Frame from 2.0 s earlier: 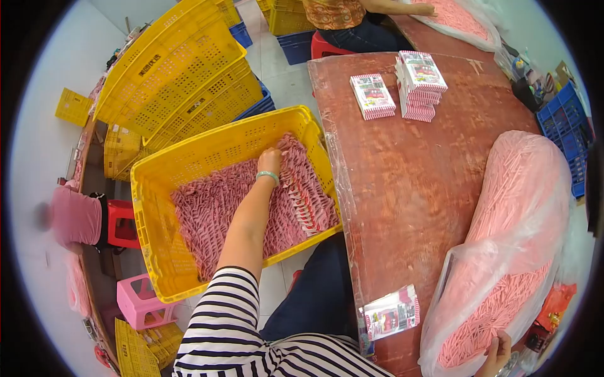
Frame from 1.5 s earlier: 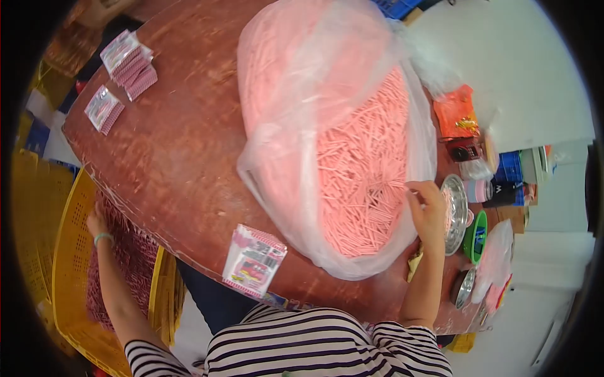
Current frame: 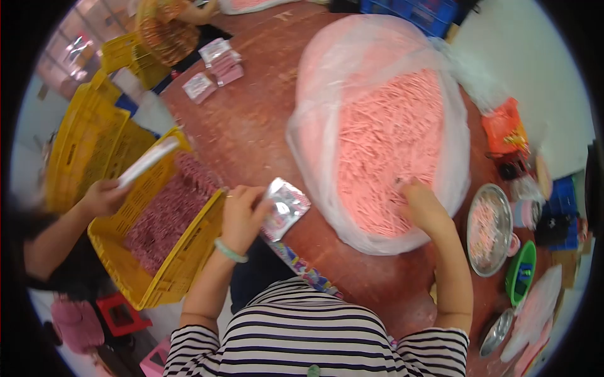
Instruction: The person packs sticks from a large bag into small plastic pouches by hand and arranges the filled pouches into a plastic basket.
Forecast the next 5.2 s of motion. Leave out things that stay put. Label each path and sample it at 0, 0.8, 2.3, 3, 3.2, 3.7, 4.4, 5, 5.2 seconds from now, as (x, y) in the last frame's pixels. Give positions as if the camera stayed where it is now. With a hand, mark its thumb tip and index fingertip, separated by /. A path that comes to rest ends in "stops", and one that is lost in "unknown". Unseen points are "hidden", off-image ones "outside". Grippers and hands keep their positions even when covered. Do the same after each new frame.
small pink-striped plastic pouch: (285, 207) (282, 208) hidden (281, 243) (344, 237) (375, 220) (386, 214) (390, 212) (391, 203)
bunch of pink sticks: hidden hidden hidden (414, 195) (420, 191) (427, 179) (419, 196) hidden hidden
right hand: (403, 203)/(405, 195) (399, 207)/(403, 200) (397, 200)/(403, 202) (407, 201)/(406, 196) (413, 195)/(413, 188) (425, 179)/(428, 173) (409, 205)/(409, 184) (390, 232)/(395, 178) (408, 211)/(421, 160)

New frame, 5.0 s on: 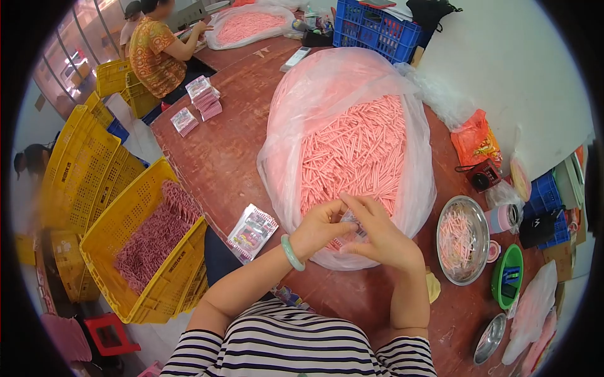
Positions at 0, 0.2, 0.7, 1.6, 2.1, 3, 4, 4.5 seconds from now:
small pink-striped plastic pouch: (349, 229) (349, 221) (344, 222) (303, 233) (153, 189) hidden hidden hidden
left hand: (355, 224)/(359, 220) (345, 208)/(348, 206) (329, 202)/(332, 199) (296, 240)/(301, 229) (151, 187)/(149, 187) (161, 188)/(158, 185) (249, 230)/(240, 220) (238, 221)/(238, 216)
right hand: (346, 245)/(345, 196) (362, 226)/(370, 179) (352, 225)/(350, 191) (312, 243)/(303, 208) (345, 197)/(347, 175) (386, 200)/(388, 188) (371, 219)/(378, 210) (366, 219)/(372, 210)

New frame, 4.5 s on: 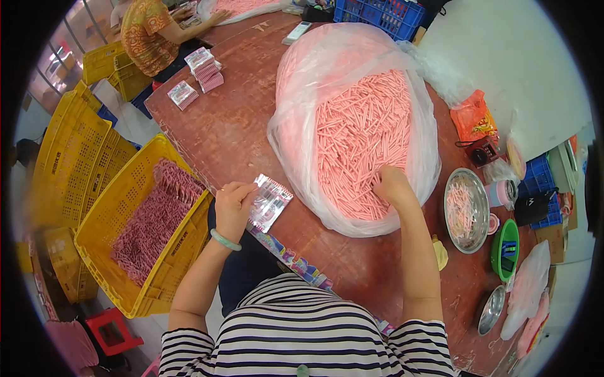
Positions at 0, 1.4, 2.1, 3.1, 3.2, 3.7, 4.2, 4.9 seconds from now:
small pink-striped plastic pouch: (268, 202) (346, 211) (358, 203) (373, 187) (371, 187) (377, 193) (374, 185) (378, 169)
bunch of pink sticks: hidden (405, 162) (384, 171) (402, 167) (401, 168) (402, 177) hidden hidden
left hand: (250, 191)/(251, 186) (342, 199)/(345, 193) (356, 197)/(359, 193) (371, 176)/(375, 180) (370, 174)/(374, 179) (372, 183)/(375, 185) (369, 176)/(375, 180) (378, 179)/(374, 171)
right hand: (378, 187)/(383, 179) (395, 164)/(395, 158) (373, 180)/(370, 171) (408, 172)/(410, 160) (406, 173)/(409, 162) (396, 182)/(395, 171) (385, 180)/(379, 158) (397, 176)/(404, 142)

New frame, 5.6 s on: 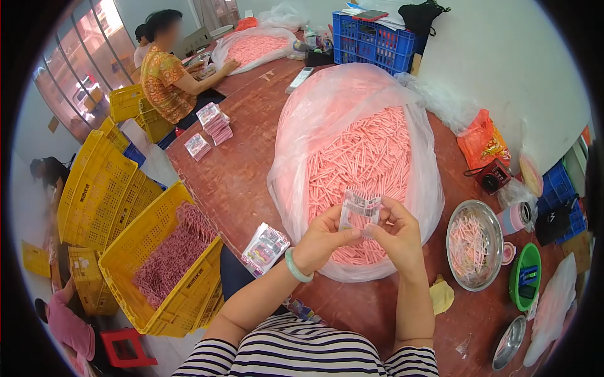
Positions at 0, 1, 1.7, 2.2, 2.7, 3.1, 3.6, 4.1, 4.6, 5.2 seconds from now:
small pink-striped plastic pouch: (361, 213) (349, 227) (337, 250) (234, 241) (174, 215) hidden hidden hidden hidden hidden
left hand: (358, 228)/(365, 212) (343, 223)/(348, 214) (324, 261)/(330, 246) (231, 240)/(234, 231) (172, 216)/(172, 213) (189, 219)/(187, 218) (165, 218)/(164, 214) (173, 215)/(175, 207) (262, 248)/(251, 234) (255, 238)/(255, 235)
right hand: (369, 228)/(374, 201) (355, 238)/(354, 227) (336, 255)/(332, 245) (269, 241)/(266, 235) (355, 204)/(355, 198) (383, 212)/(382, 206) (387, 214)/(390, 209) (395, 202)/(387, 191) (392, 208)/(388, 204) (395, 206)/(393, 204)

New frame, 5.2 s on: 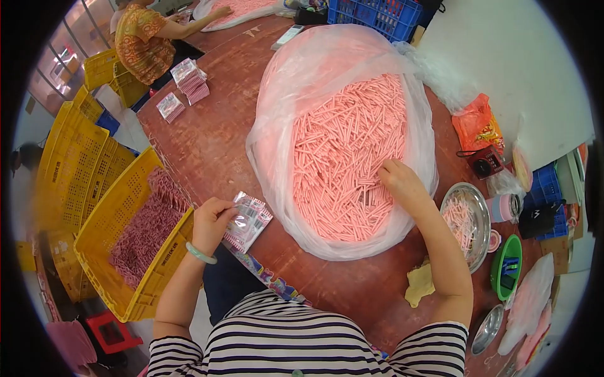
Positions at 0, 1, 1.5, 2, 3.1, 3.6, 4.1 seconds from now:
small pink-striped plastic pouch: (245, 221) (291, 233) (311, 237) (326, 239) (348, 224) (342, 210) (234, 229)
bunch of pink sticks: hidden (368, 187) (368, 192) (364, 205) (357, 202) hidden hidden
left hand: (232, 211)/(232, 207) (288, 224)/(290, 217) (306, 229)/(307, 225) (320, 229)/(324, 223) (343, 213)/(350, 209) (337, 205)/(344, 196) (217, 233)/(223, 221)
right hand: (389, 181)/(386, 178) (357, 192)/(357, 187) (362, 194)/(364, 188) (362, 210)/(364, 199) (347, 224)/(351, 184) (356, 209)/(360, 166) (268, 226)/(251, 183)

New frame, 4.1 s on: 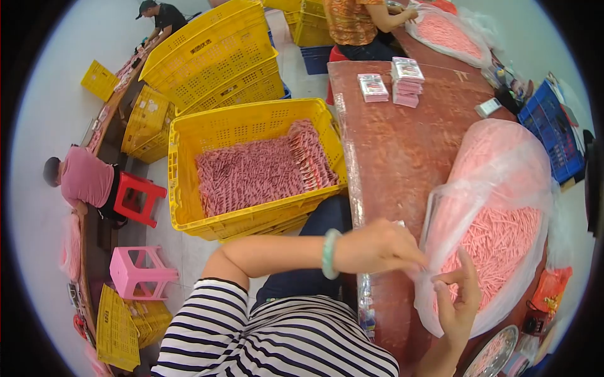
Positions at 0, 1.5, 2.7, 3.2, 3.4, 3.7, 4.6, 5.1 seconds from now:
left hand: (414, 269)/(424, 262) (301, 180)/(303, 180) (383, 230)/(388, 226) (384, 233)/(389, 229) (382, 232)/(388, 228) (385, 234)/(389, 230) (400, 266)/(406, 227) (395, 251)/(401, 219)
right hand: (440, 286)/(461, 250) (497, 291)/(503, 282) (479, 292)/(491, 280) (476, 288)/(480, 285) (469, 294)/(472, 291) (471, 286)/(475, 285) (465, 290)/(481, 279) (464, 289)/(479, 279)

